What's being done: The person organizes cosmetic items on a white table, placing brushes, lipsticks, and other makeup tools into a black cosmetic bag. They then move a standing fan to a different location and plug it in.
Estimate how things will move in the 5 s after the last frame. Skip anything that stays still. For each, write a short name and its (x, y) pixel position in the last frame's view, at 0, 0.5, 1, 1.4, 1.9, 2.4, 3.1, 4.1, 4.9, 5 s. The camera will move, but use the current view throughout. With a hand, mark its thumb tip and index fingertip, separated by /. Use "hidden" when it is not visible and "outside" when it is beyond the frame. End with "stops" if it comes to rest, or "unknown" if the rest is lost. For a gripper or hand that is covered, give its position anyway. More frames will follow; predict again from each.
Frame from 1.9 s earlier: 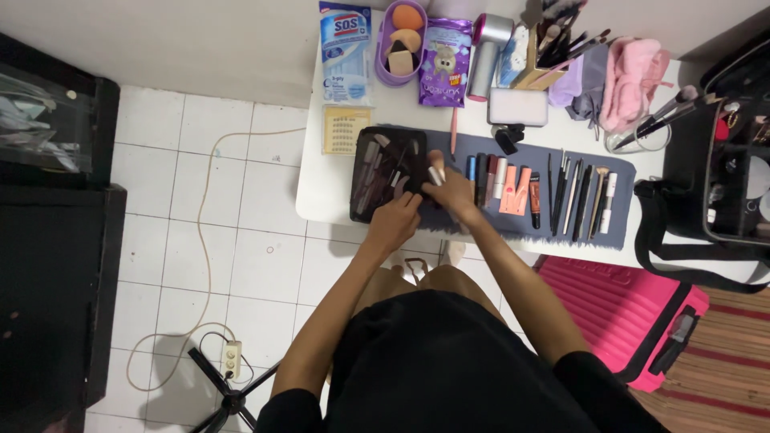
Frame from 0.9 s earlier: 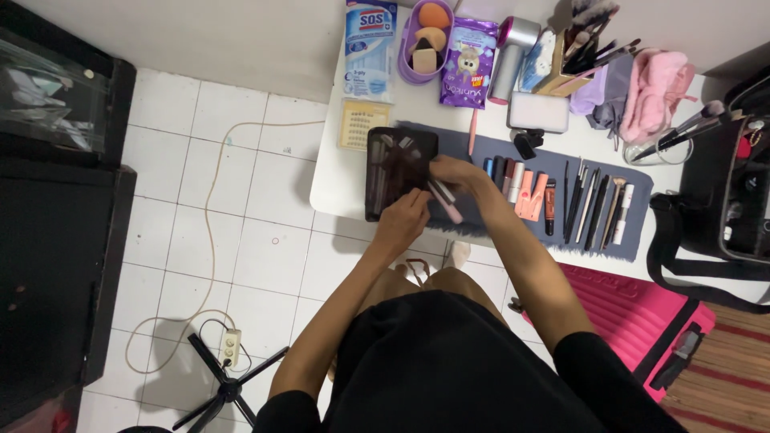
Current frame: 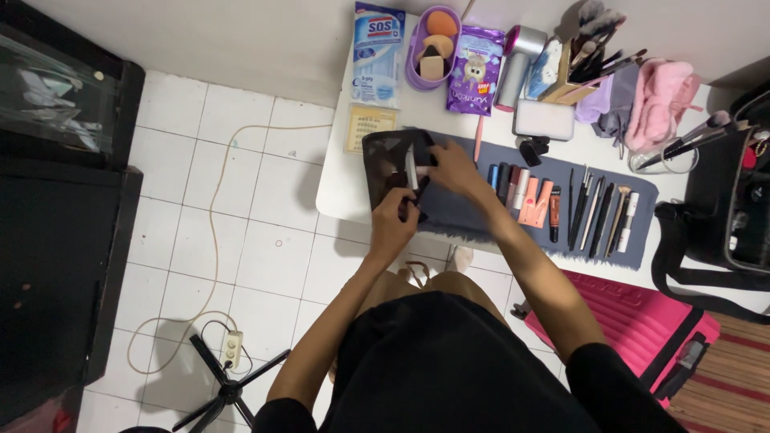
pink-handled blush brush: (413, 171) (440, 187) (426, 170) (430, 187) (425, 187) (443, 202) (425, 195) stops
metal eyelash curler: hidden hidden hidden hidden hidden hidden (480, 175) (466, 179) (455, 189) (482, 179)
left hand: (414, 204)/(413, 196) (431, 221)/(438, 202) (370, 193)/(350, 182) (378, 189)/(369, 177) (395, 203)/(395, 161) (417, 192)/(434, 183) (414, 204)/(427, 198) (369, 199)/(365, 191) (383, 194)/(368, 183) (383, 191)/(368, 181)
right hand: (425, 167)/(426, 147) (441, 194)/(445, 202) (425, 180)/(424, 178) (424, 191)/(420, 190) (421, 184)/(423, 182) (440, 190)/(440, 193) (473, 188)/(465, 191) (435, 199)/(437, 196) (456, 184)/(457, 177) (446, 191)/(448, 185)

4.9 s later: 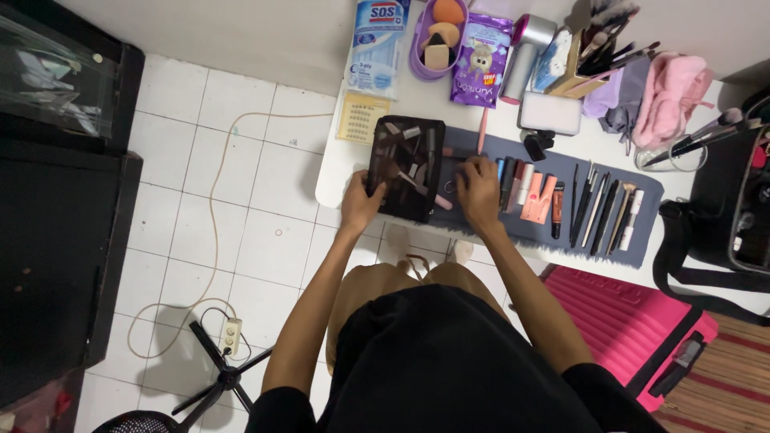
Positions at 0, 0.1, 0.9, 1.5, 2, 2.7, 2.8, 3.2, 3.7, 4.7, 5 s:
pink-handled blush brush: (417, 186) (417, 186) (411, 175) stops
metal eyelash curler: (455, 183) (482, 173) (474, 183) stops
pink curved mascara guard: hidden hidden hidden hidden (446, 160) (444, 177) stops
thin black makeup brush: hidden hidden hidden (455, 156) (452, 155) (448, 153) (450, 153) (458, 153) (431, 165) hidden hidden
left hand: (383, 185)/(369, 174) (383, 183)/(368, 172) (385, 185)/(370, 172) (386, 185)/(370, 170) (387, 186)/(370, 171) (382, 186)/(368, 171) (382, 186)/(368, 172) (379, 182)/(361, 165) (434, 212)/(438, 200) (418, 213)/(422, 209) (414, 214)/(421, 208)
right hand: (457, 177)/(459, 171) (447, 184)/(449, 178) (432, 196)/(433, 191) (429, 187)/(427, 177) (435, 179)/(434, 167) (458, 163)/(451, 150) (459, 159)/(457, 144) (458, 159)/(462, 148) (453, 167)/(450, 169) (424, 163)/(426, 153) (424, 174)/(422, 167)

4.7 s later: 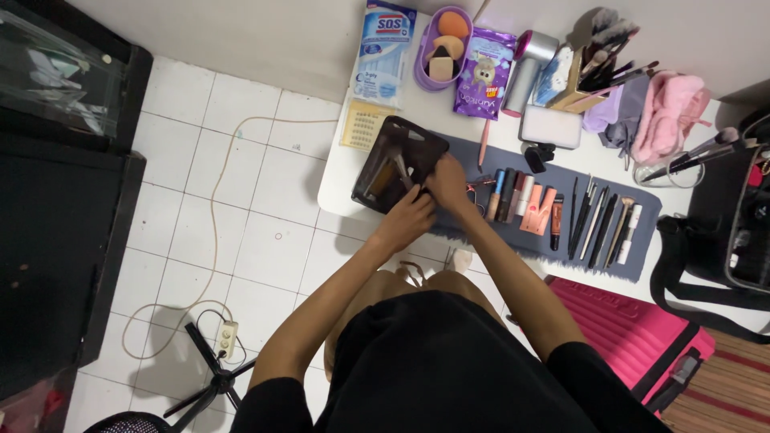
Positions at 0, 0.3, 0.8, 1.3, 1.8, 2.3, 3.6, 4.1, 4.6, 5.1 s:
black mesh cosmetic pouch: (398, 166) (398, 165) (394, 163) (400, 167) (395, 170) (400, 166) (402, 162) (403, 145) (394, 155) (398, 154)
thin black makeup brush: hidden hidden (432, 172) (629, 138) (645, 176) (630, 237) (627, 230) stops
slim pink makeup pencil: (484, 143) (484, 143) (484, 143) (484, 143) (484, 143) (484, 143) (484, 143) (484, 143) (496, 141) (454, 142)
left hand: (420, 222)/(424, 217) (415, 223)/(423, 217) (406, 218)/(409, 215) (410, 218)/(427, 200) (406, 213)/(430, 191) (424, 207)/(427, 183) (396, 207)/(406, 198) (381, 166)/(379, 162) (385, 183)/(371, 176) (395, 191)/(378, 159)
right hand: (427, 172)/(429, 162) (427, 183)/(425, 176) (447, 181)/(439, 165) (640, 161)/(642, 154) (684, 172)/(670, 170) (619, 212)/(629, 210) (514, 178)/(518, 170) (466, 176)/(465, 168) (496, 155)/(503, 158) (483, 143)/(486, 134)

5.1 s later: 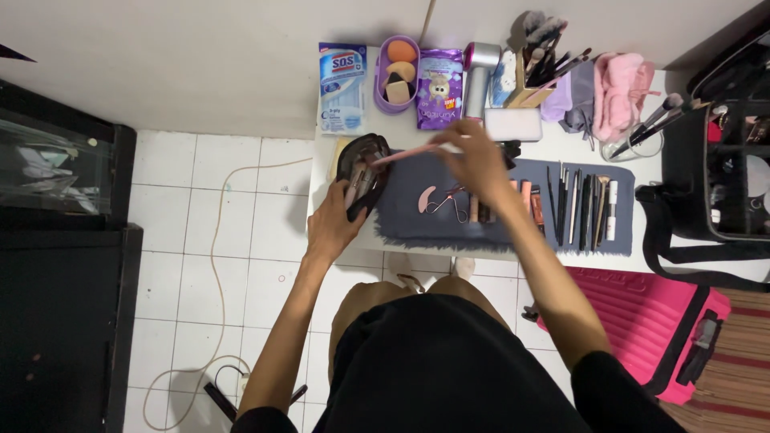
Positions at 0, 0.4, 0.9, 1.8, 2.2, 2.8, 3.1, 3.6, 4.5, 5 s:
black mesh cosmetic pouch: (362, 174) (359, 178) (360, 171) (370, 174) (379, 172) (363, 177) (365, 172) (365, 175) (341, 179) (364, 148)
pink-handled blush brush: hidden hidden (346, 187) (357, 172) (360, 182) (405, 123) (349, 169) (337, 195) hidden hidden
slim pink makeup pencil: (407, 154) (359, 175) hidden hidden hidden hidden hidden hidden hidden hidden
left hand: (365, 210)/(344, 182) (351, 223)/(334, 185) (341, 224)/(331, 195) (347, 225)/(333, 190) (337, 208)/(336, 182) (328, 205)/(323, 183) (328, 204)/(326, 184) (326, 208)/(323, 188) (328, 148)/(332, 143) (336, 135)/(342, 125)
right hand: (435, 150)/(436, 142) (377, 158)/(369, 127) (346, 221)/(344, 211) (362, 196)/(359, 193) (367, 182)/(361, 170) (424, 92)/(424, 121) (359, 171)/(355, 161) (339, 196)/(349, 187) (344, 145)/(353, 136) (387, 116)/(394, 116)

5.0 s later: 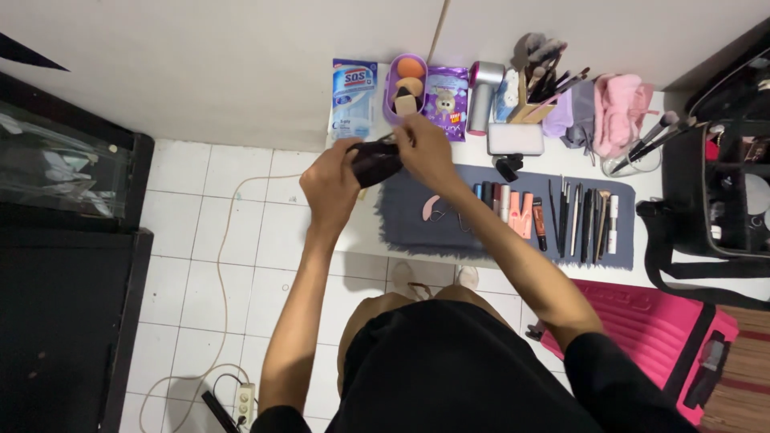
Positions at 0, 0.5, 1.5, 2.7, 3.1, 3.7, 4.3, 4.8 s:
black mesh cosmetic pouch: (375, 162) (441, 190) (670, 186) (666, 117) (666, 123) stops
metal eyelash curler: (454, 214) (454, 214) (454, 214) (454, 214) (454, 214) (454, 214) (441, 200) (454, 188)
clear glass cup with brushes: (632, 158) (632, 158) (609, 162) (554, 138) (570, 135) stops
left hand: (349, 150)/(355, 141) (410, 145)/(420, 148) (601, 187)/(599, 170) (554, 158)/(547, 140) (409, 167)/(406, 150) (362, 197)/(349, 178) (418, 234)/(430, 198) (447, 241)/(461, 207)
right hand: (398, 132)/(405, 132) (502, 190)/(485, 150) (707, 208)/(699, 200) (640, 170)/(664, 142) (564, 173)/(569, 151) (522, 204)/(529, 189) (444, 206)/(446, 184) (454, 226)/(481, 199)

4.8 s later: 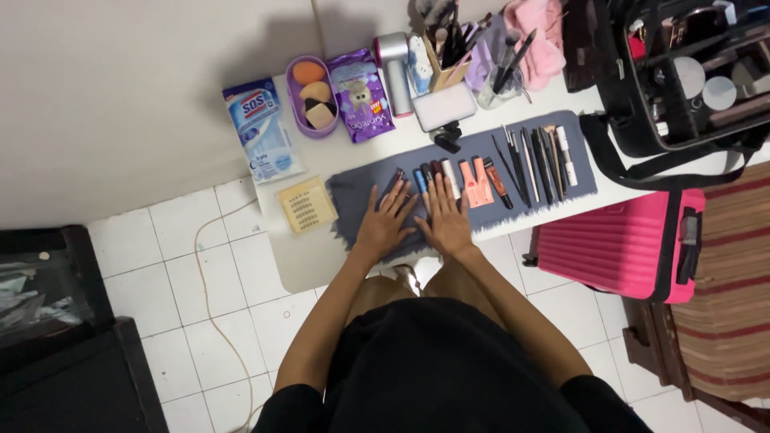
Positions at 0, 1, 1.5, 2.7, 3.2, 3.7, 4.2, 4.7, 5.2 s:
metal eyelash curler: (401, 183) hidden hidden (411, 200) (411, 200) (411, 200) (411, 200) (411, 200) hidden
left hand: (414, 233)/(415, 196) (437, 220)/(431, 167) (434, 221)/(428, 167) (411, 223)/(409, 173) (391, 230)/(376, 191) (388, 257)/(389, 238) (401, 336)/(404, 330) outside outside
right hand: (416, 217)/(432, 182) (448, 213)/(459, 199) (482, 200)/(495, 173) (490, 191)/(501, 179) (518, 192)/(522, 183) (481, 232)/(482, 225) (464, 301)/(458, 295) outside outside

